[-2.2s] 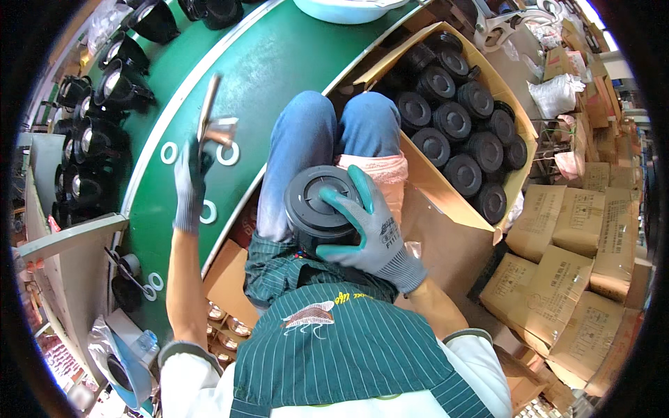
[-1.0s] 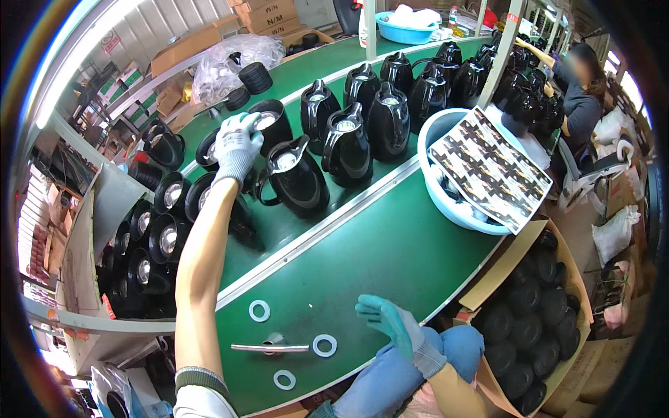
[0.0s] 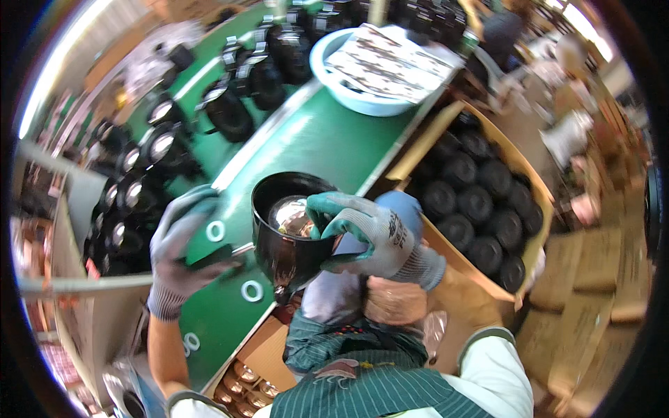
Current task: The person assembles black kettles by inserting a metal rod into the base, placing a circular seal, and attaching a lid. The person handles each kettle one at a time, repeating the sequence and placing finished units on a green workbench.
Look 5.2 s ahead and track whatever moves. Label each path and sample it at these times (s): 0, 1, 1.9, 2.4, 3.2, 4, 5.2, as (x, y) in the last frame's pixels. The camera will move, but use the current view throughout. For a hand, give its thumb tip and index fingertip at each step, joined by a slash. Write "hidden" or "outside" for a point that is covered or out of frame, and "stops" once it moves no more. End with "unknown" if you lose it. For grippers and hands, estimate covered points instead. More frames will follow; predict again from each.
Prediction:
black kettle: (293, 232) (297, 264) (315, 303) (313, 278) (317, 307) (311, 279) (336, 288)
round black screw-on base cap: hidden hidden (363, 306) (380, 274) (368, 320) (372, 265) (405, 260)
left hand: (235, 256)/(227, 209) (278, 275)/(293, 260) (303, 301)/(315, 266) (256, 270)/(276, 259) (308, 293)/(327, 284) (265, 271)/(265, 254) (282, 274)/(277, 248)
right hand: (331, 264)/(329, 221) (421, 202)/(453, 174) (369, 365)/(350, 312) (377, 323)/(384, 240) (355, 371)/(340, 333) (378, 312)/(383, 233) (414, 266)/(395, 241)

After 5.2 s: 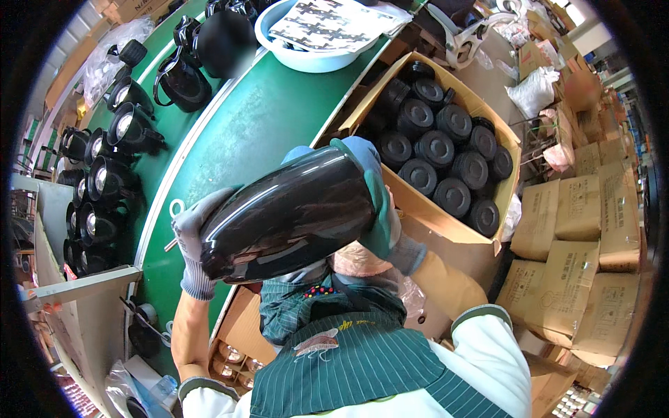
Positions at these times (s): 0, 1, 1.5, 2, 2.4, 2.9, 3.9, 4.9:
black kettle: (287, 216) (183, 87) (185, 78) stops
black kettle: (130, 96) (127, 91) (120, 76) (119, 135) (282, 202) (259, 210) (264, 232) (264, 208)
round black screw-on base cap: hidden hidden hidden hidden hidden hidden (319, 222) (331, 183)
left hand: (236, 215)/(229, 190) (136, 81)/(131, 79) (117, 89)/(114, 84) (118, 183)/(116, 156) (245, 247)/(216, 215) (209, 204)/(221, 192) (253, 233)/(269, 215) (223, 230)/(200, 203)
right hand: (374, 195)/(349, 172) (207, 86)/(204, 101) (209, 126)/(205, 137) (198, 162)/(160, 123) (302, 228)/(309, 179) (375, 145)/(376, 140) (333, 295)/(301, 205) (337, 235)/(324, 154)

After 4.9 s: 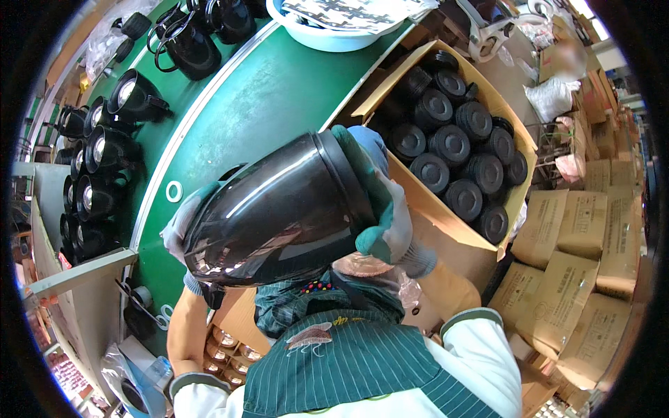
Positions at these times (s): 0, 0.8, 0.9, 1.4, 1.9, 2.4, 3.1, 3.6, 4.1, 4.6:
black kettle: (272, 217) (267, 247) (249, 266) (269, 225) (267, 236) (262, 241) (277, 237) (350, 221) (363, 205) (362, 230)
round black screw-on base cap: (350, 183) (336, 250) (300, 289) (340, 196) (345, 208) (334, 211) (352, 231) hidden hidden hidden
left hand: (224, 219)/(199, 189) (248, 234)/(250, 209) (263, 247)/(273, 227) (222, 225)/(219, 204) (224, 236)/(223, 211) (213, 237)/(207, 213) (225, 223)/(234, 206) (306, 282)/(292, 189) (303, 280)/(272, 216) (340, 310)/(323, 283)
right hand: (353, 248)/(343, 146) (330, 333)/(303, 246) (324, 353)/(279, 305) (338, 203)/(331, 164) (341, 226)/(328, 193) (334, 207)/(317, 177) (371, 262)/(346, 184) (373, 213)/(378, 169) (373, 209)/(393, 158) (407, 217)/(381, 192)

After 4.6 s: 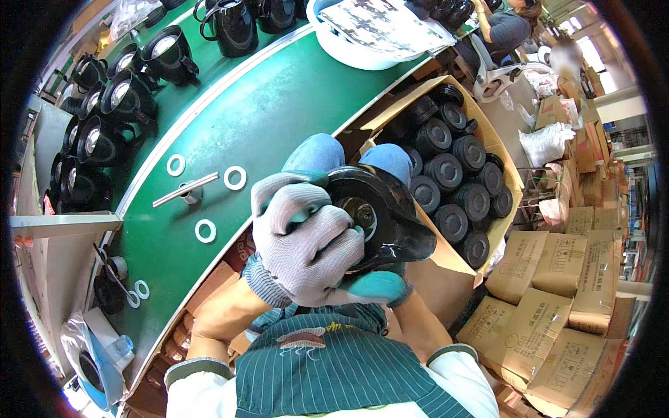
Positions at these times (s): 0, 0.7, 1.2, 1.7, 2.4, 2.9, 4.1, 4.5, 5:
metal T-handle wrench: (187, 190) (194, 185) (345, 205) (342, 222) (322, 236) (200, 170) (167, 205) stops
black kettle: (371, 219) (341, 228) (336, 247) (342, 259) (304, 237) (312, 247) (224, 71) (205, 55) (196, 51)
black kettle: (170, 54) (170, 54) (170, 54) (170, 54) (170, 54) (170, 54) (166, 46) outside (167, 91)
round black screw-on base cap: hidden (340, 223) (335, 238) (340, 249) (309, 249) (324, 244) hidden hidden hidden
left hand: (356, 281)/(350, 245) (195, 205)/(182, 176) (331, 235)/(338, 184) (339, 240)/(323, 202) (363, 197)/(371, 195) (195, 174)/(211, 170) (174, 65)/(165, 42) (135, 24)/(133, 8) (164, 154)/(165, 123)
right hand: (406, 221)/(383, 197) (334, 260)/(340, 192) (409, 193)/(369, 170) (354, 193)/(338, 186) (328, 336)/(334, 322) (331, 286)/(341, 222) (243, 74)/(228, 88) (216, 62)/(213, 75) (202, 146)/(183, 110)

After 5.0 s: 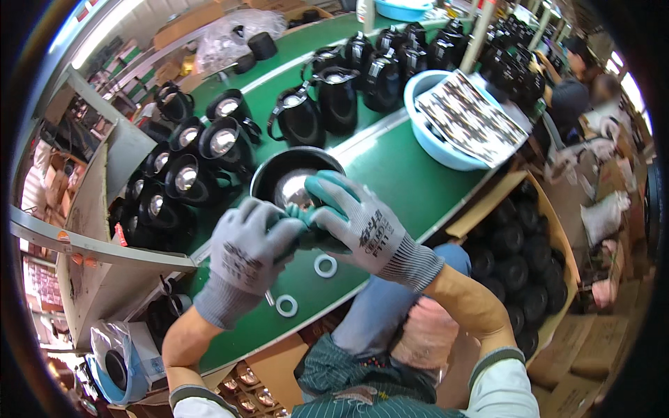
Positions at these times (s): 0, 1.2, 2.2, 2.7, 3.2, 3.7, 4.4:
black kettle: (298, 190) (350, 305) (391, 337) (388, 336) (367, 338) (360, 332) (385, 330)
round black screw-on base cap: hidden hidden (438, 321) (445, 346) (429, 347) (425, 331) (449, 316)
left hand: (287, 250)/(295, 225) (324, 302)/(340, 297) (341, 318)/(350, 304) (333, 313)/(339, 297) (303, 299)/(326, 293) (312, 304)/(318, 285) (322, 305)/(329, 282)
right hand: (325, 249)/(314, 215) (481, 289)/(522, 267) (426, 328)/(424, 291) (444, 372)/(468, 296) (428, 374)/(447, 302) (427, 335)/(437, 288) (447, 332)/(446, 295)

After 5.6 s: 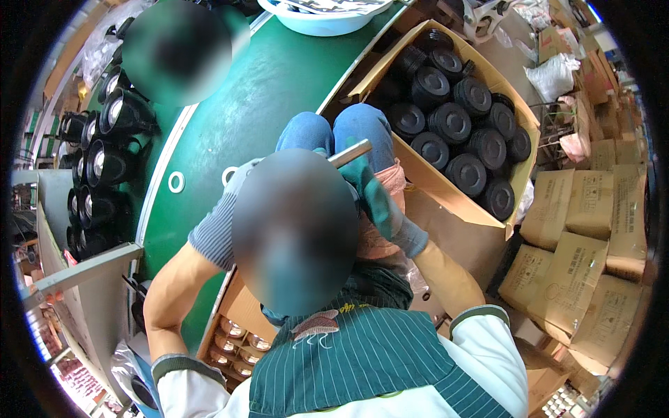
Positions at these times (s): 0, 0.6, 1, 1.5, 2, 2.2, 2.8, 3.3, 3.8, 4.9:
metal T-handle wrench: (340, 159) (350, 210) (326, 205) (312, 185) (317, 206) (319, 214) (325, 237) (176, 214) (161, 235) hidden
black kettle: hidden (356, 235) (318, 222) (271, 220) (342, 259) (348, 256) (326, 268) (314, 250) (233, 106) (158, 24)
round black screw-on base cap: hidden (346, 233) (323, 227) (341, 231) (352, 234) (351, 224) (323, 247) (329, 224) hidden hidden
round black screw-on base cap: hidden (346, 233) (323, 227) (341, 231) (352, 234) (351, 224) (323, 247) (329, 224) hidden hidden
left hand: (303, 203)/(302, 163) (325, 202)/(326, 178) (337, 145)/(355, 126) (374, 154)/(367, 117) (337, 199)/(326, 190) (350, 216)/(320, 182) (314, 258)/(326, 193) (202, 220)/(174, 216) (232, 165)/(193, 137) (126, 59)/(124, 61)
right hand: (352, 193)/(339, 150) (381, 180)/(352, 160) (379, 290)/(360, 270) (307, 308)/(281, 272) (331, 135)/(322, 145) (327, 139)/(325, 148) (367, 190)/(371, 208) (335, 266)/(335, 209) (275, 56)/(259, 66) (146, 149)/(151, 128)

